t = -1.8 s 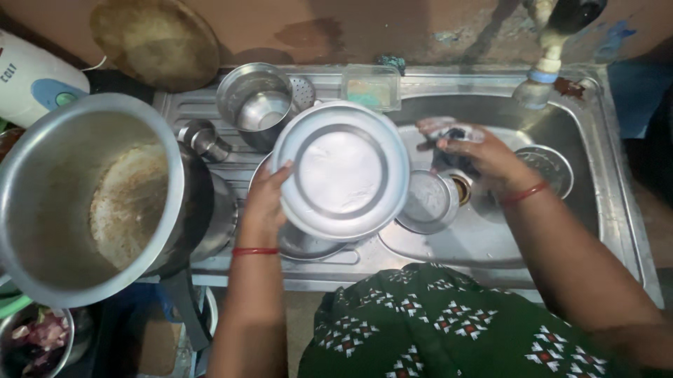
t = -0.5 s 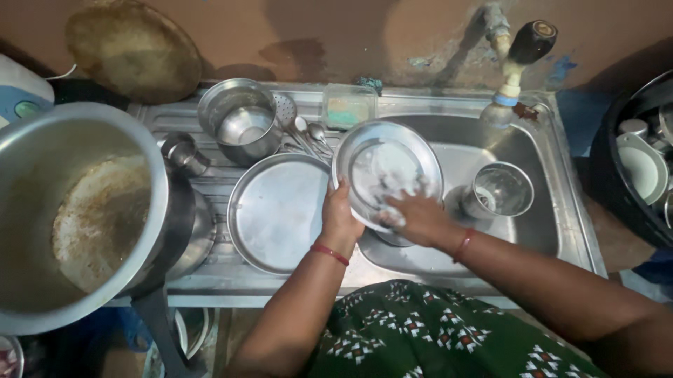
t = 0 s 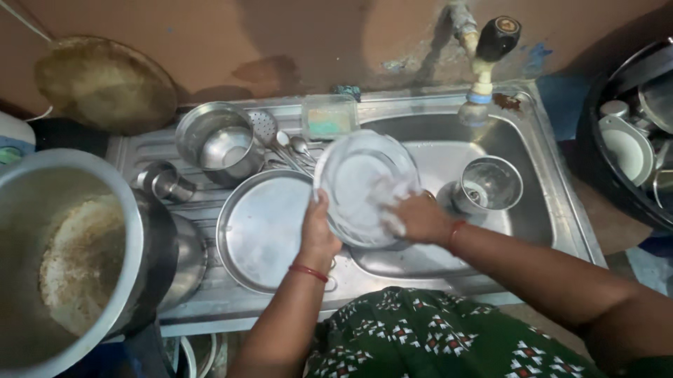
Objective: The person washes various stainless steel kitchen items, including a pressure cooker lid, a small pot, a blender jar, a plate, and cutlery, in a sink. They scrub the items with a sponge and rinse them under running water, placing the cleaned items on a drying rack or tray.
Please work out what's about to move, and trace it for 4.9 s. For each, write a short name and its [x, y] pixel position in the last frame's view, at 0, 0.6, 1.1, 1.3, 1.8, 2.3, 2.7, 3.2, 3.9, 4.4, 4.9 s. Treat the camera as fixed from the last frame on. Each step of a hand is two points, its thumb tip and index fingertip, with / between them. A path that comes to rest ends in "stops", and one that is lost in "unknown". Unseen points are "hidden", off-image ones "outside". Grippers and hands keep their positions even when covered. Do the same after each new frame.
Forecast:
small steel plate: [367, 189] [368, 168] [357, 164] [368, 179] [369, 181] [409, 199] [397, 196] [366, 158] [389, 204] stops
soapy dark scrubber: [391, 202] [423, 154] [349, 199] [407, 156] [415, 179] [404, 128] [398, 119] [433, 186] [391, 243] [342, 122] [312, 118]
left hand: [326, 189]/[338, 179] [306, 152]/[324, 145] [304, 170]/[315, 177] [318, 177]/[327, 179] [305, 181]/[327, 170] [387, 205]/[379, 195] [374, 214]/[368, 209] [333, 190]/[336, 189] [267, 232]/[264, 234] [227, 259]/[200, 266] [222, 265]/[207, 277]
right hand: [380, 220]/[373, 196] [411, 169]/[403, 156] [345, 214]/[339, 190] [385, 169]/[386, 148] [400, 202]/[384, 179] [381, 133]/[390, 128] [385, 120]/[385, 130] [419, 166]/[408, 172] [392, 252]/[386, 241] [340, 147]/[336, 109] [332, 127]/[310, 111]

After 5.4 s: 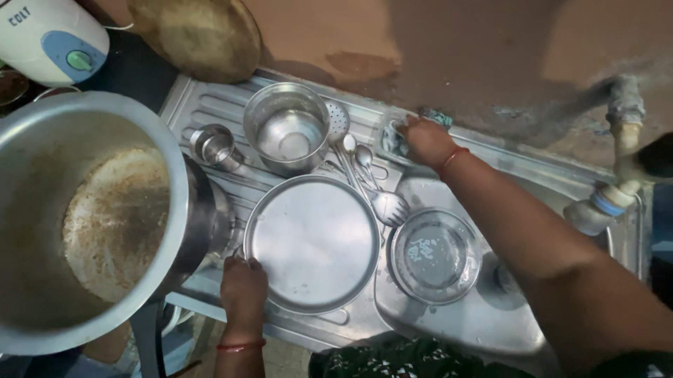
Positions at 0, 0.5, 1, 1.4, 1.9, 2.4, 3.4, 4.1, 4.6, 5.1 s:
large rimmed steel plate: [312, 244] [308, 255] [376, 227] [440, 245] [462, 243] [470, 272] [479, 240] [489, 230] [481, 263] [466, 247]
soapy dark scrubber: [397, 136] [409, 110] [376, 217] [435, 216] [446, 232] [452, 282] [469, 268] [505, 298] [562, 313] [568, 247]
left hand: [251, 259]/[241, 266] [250, 265]/[252, 263] [330, 251]/[333, 234] [401, 255]/[399, 234] [430, 243]/[433, 228] [439, 248]/[443, 245] [478, 228]/[442, 208] [497, 259]/[470, 242] [438, 251]/[420, 226] [416, 226]/[423, 240]
right hand: [408, 145]/[397, 127] [408, 114]/[410, 108] [392, 250]/[378, 230] [432, 241]/[423, 221] [444, 247]/[436, 231] [468, 294]/[445, 294] [461, 287]/[465, 261] [498, 311]/[496, 290] [553, 333]/[547, 313] [542, 248]/[572, 231]

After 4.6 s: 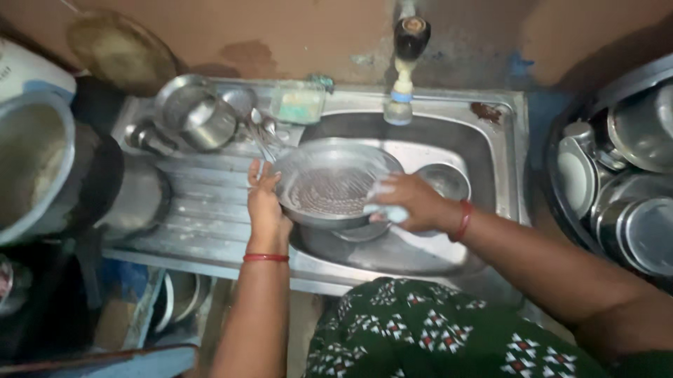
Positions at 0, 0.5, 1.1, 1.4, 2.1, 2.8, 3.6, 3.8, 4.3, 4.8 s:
large rimmed steel plate: [336, 184] [339, 179] [310, 148] [322, 168] [330, 182] [350, 173] [338, 184] [342, 178] [340, 161] [326, 161]
soapy dark scrubber: [385, 202] [374, 146] [330, 164] [336, 120] [317, 164] [420, 140] [387, 163] [353, 188] [354, 185] [340, 202]
left hand: [274, 171]/[266, 158] [276, 164]/[295, 177] [251, 151]/[277, 152] [274, 148]/[293, 163] [299, 151]/[315, 168] [279, 144]/[311, 161] [290, 176]/[296, 156] [300, 168]/[307, 158] [313, 173]/[306, 155] [309, 146]/[298, 142]
right hand: [382, 220]/[371, 204] [354, 152]/[373, 132] [315, 171]/[319, 148] [313, 134]/[312, 113] [315, 160]/[333, 153] [395, 125]/[394, 136] [378, 152]/[385, 156] [334, 213]/[343, 190] [337, 177]/[369, 176] [338, 217]/[329, 189]

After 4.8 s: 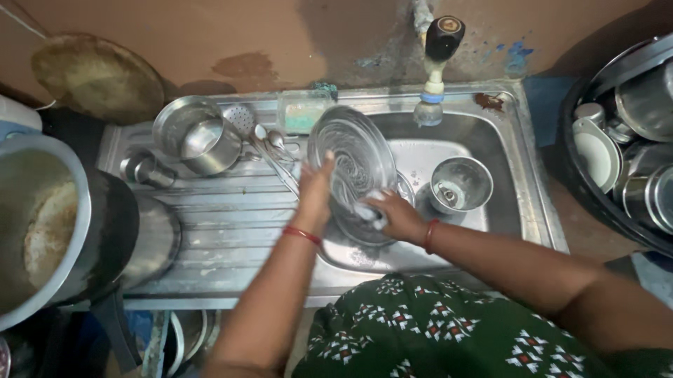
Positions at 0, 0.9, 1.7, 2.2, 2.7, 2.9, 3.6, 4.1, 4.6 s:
large rimmed steel plate: [352, 170] [363, 207] stops
soapy dark scrubber: [370, 210] [373, 238] [395, 209] [398, 191] [402, 151] [400, 149] [378, 180] [369, 184] [386, 155]
perforated steel skimmer: [263, 149] [253, 148] [266, 147] [258, 180] [345, 203] [366, 203] [361, 208] [354, 207] [347, 199]
left hand: [335, 157]/[316, 154] [276, 169]/[267, 162] [278, 152]/[277, 154] [267, 199]/[269, 192] [327, 232]/[326, 220] [348, 230]/[344, 221] [357, 227]/[351, 224] [347, 224]/[342, 228] [330, 230]/[322, 229]
right hand: [370, 226]/[357, 199] [382, 254]/[365, 241] [406, 195]/[392, 193] [409, 168]/[387, 166] [385, 152]/[385, 154] [382, 142]/[391, 159] [374, 195]/[361, 172] [358, 196]/[349, 179] [371, 164]/[376, 146]

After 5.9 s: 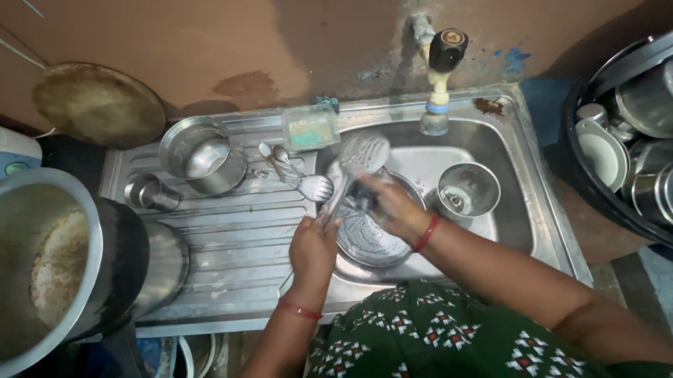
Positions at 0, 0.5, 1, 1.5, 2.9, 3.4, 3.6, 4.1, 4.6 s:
soapy dark scrubber: [363, 195] [349, 180] [400, 210] [381, 210] [369, 186] [383, 213] [385, 214] [383, 215] [396, 203]
perforated steel skimmer: [342, 189] [352, 183] [342, 193] [387, 214] [382, 213] stops
small steel spoon: [268, 154] [268, 154] [268, 154] [268, 154] [331, 207] hidden hidden hidden hidden
small steel spoon: hidden hidden hidden [278, 170] [278, 170] [280, 170] [284, 170] [284, 165] [292, 162]
left hand: [338, 222]/[330, 218] [308, 146]/[306, 139] [298, 181]/[293, 184] [276, 176]/[277, 177] [327, 217]/[331, 216] [281, 176]/[267, 174] [278, 173]/[270, 173] [271, 170]/[269, 168] [279, 156]/[279, 153]
right hand: [368, 167]/[360, 164] [336, 175]/[335, 164] [384, 223]/[382, 208] [395, 220]/[376, 202] [356, 187]/[356, 177] [391, 226]/[387, 200] [388, 227]/[387, 203] [381, 225]/[381, 203] [398, 215]/[400, 187]

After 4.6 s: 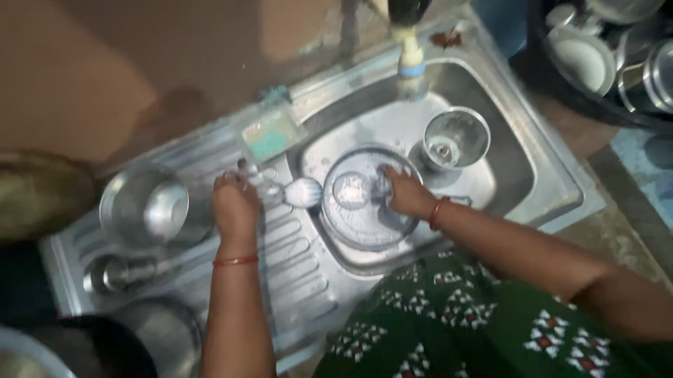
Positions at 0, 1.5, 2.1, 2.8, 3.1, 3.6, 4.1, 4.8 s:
soapy dark scrubber: [385, 186] [417, 188] [388, 200] [380, 190] [369, 193] [393, 179] [399, 193] [413, 171]
slotted steel spatula: [300, 192] [300, 192] [300, 192] [301, 206] [339, 203] [368, 189] [391, 175] [388, 173]
small steel spoon: [263, 185] hidden [366, 223] [366, 223] [366, 223] [366, 223] [366, 223] hidden
small steel spoon: [248, 168] hidden [251, 177] [237, 194] [308, 200] [341, 188] [364, 195] [357, 193]
left hand: [246, 183]/[245, 180] [366, 114]/[369, 107] [273, 183]/[248, 188] [238, 211]/[232, 207] [283, 205]/[281, 210] [357, 203]/[358, 201] [345, 188]/[345, 189] [400, 211]/[402, 211]
right hand: [391, 197]/[383, 169] [414, 203]/[402, 189] [374, 199]/[384, 201] [375, 180]/[371, 173] [362, 180]/[358, 179] [386, 184]/[388, 168] [411, 203]/[409, 177] [403, 175]/[404, 167]

